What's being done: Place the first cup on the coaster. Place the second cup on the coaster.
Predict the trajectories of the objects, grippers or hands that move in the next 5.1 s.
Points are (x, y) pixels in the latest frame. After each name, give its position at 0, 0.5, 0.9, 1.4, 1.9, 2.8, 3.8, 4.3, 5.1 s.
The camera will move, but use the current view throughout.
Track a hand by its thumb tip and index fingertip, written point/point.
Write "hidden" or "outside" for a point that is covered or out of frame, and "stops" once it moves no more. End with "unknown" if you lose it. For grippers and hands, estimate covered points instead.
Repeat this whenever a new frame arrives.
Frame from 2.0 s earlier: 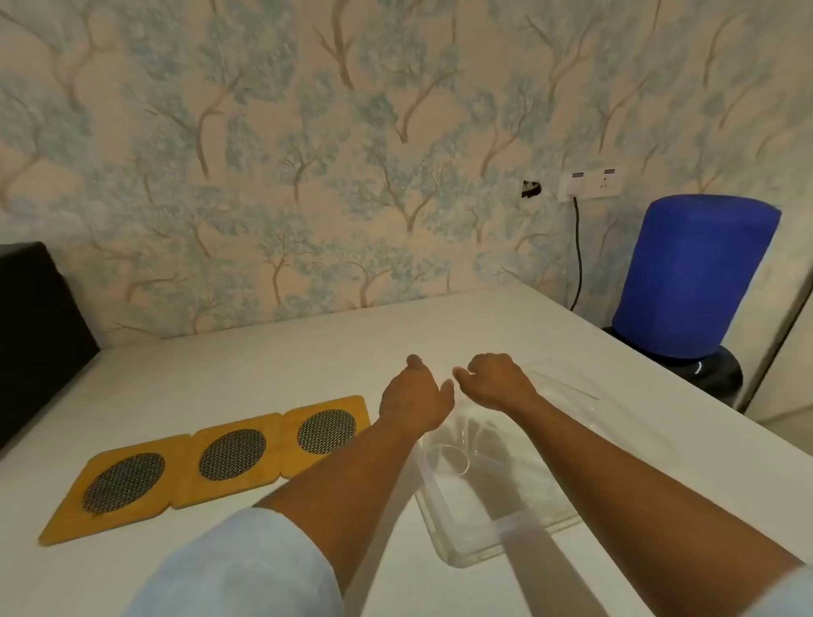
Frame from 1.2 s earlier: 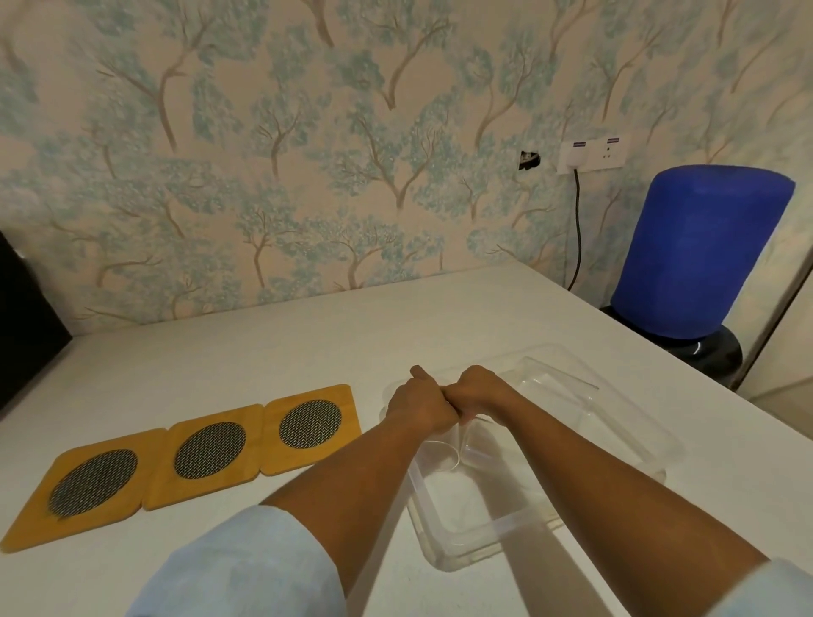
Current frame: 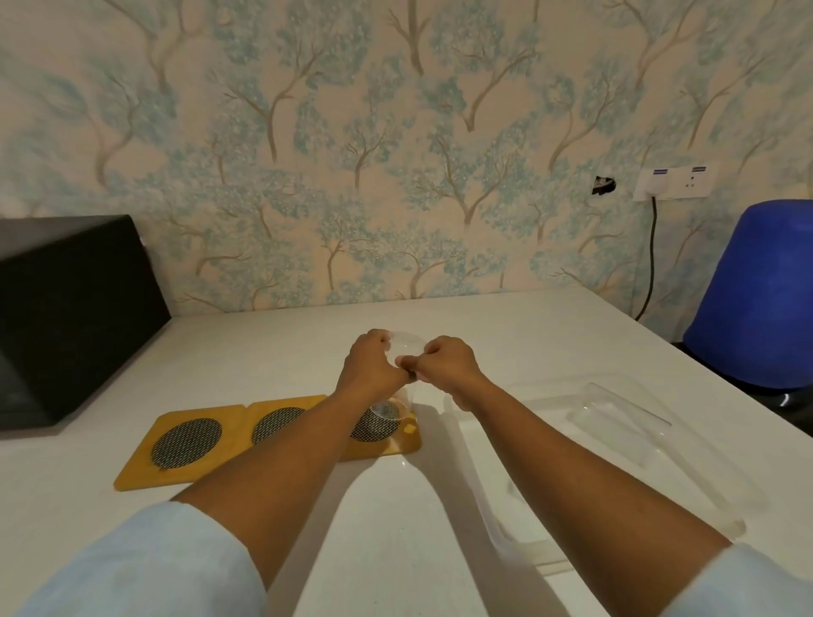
clear drinking glass: (395, 378) (375, 389) stops
clear drinking glass: (571, 483) (571, 483) (571, 483) (571, 483) (571, 483) (557, 479) (369, 401) (280, 402) (266, 401)
left hand: (420, 374)/(391, 336) (392, 395)/(362, 357) (384, 399)/(355, 361) (394, 386)/(353, 334) (493, 387)/(464, 337) (549, 469)/(525, 431) (384, 356)/(360, 345) (303, 382)/(275, 349) (284, 400)/(255, 366)
right hand: (398, 360)/(425, 368) (373, 380)/(394, 374) (369, 384)/(387, 368) (378, 382)/(404, 358) (498, 382)/(519, 375) (551, 496)/(564, 448) (359, 390)/(385, 383) (270, 407)/(297, 386) (267, 415)/(281, 391)

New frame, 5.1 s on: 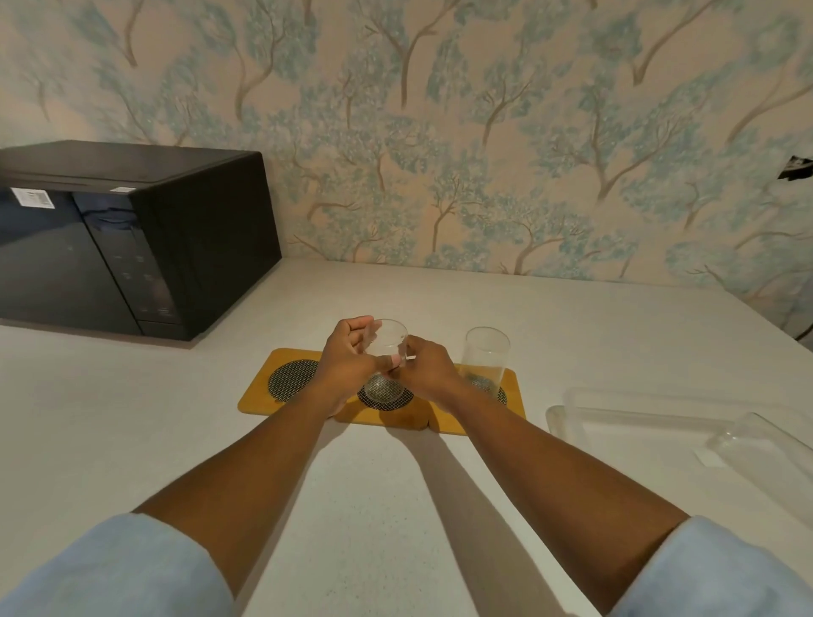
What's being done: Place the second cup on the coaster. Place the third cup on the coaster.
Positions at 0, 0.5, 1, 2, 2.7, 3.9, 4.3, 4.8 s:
clear drinking glass: (769, 461) (769, 461) (769, 461) (769, 461) (769, 454) (628, 355) (490, 326) (349, 340)
left hand: (400, 362)/(373, 321) (407, 358)/(378, 311) (428, 309)/(402, 275) (638, 359)/(630, 336) (737, 434)/(719, 444) (655, 315)/(633, 333) (515, 283)/(500, 302) (369, 304)/(363, 310)
right hand: (382, 373)/(394, 351) (391, 367)/(409, 342) (424, 319)/(445, 295) (671, 361)/(695, 346) (748, 457)/(771, 428) (629, 330)/(648, 322) (480, 305)/(506, 289) (335, 322)/(377, 332)

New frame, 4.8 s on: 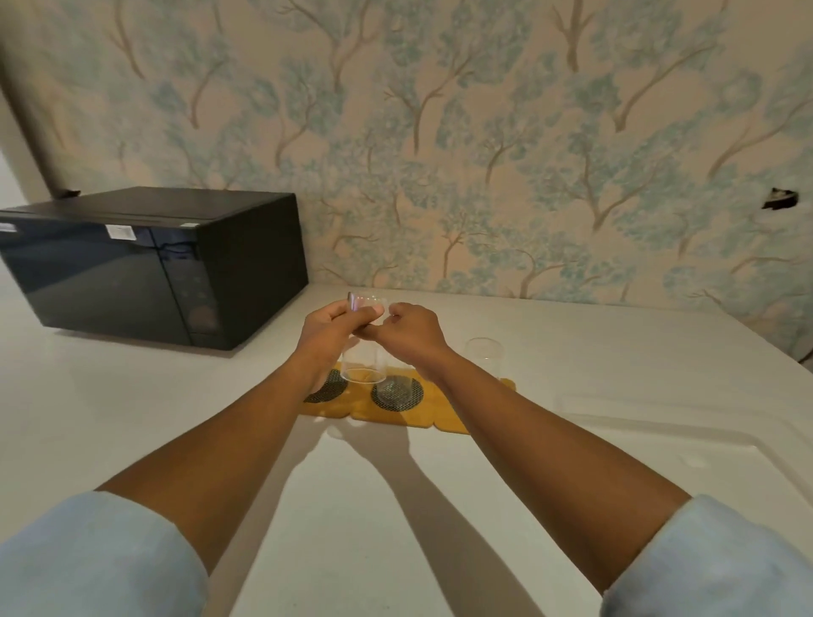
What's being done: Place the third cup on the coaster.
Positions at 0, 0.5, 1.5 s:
clear drinking glass: (365, 340) (321, 349) (314, 358)
left hand: (380, 310)/(376, 316) (337, 337)/(315, 314) (324, 339)/(295, 320)
right hand: (354, 325)/(387, 334) (314, 350)/(336, 328) (314, 362)/(336, 343)

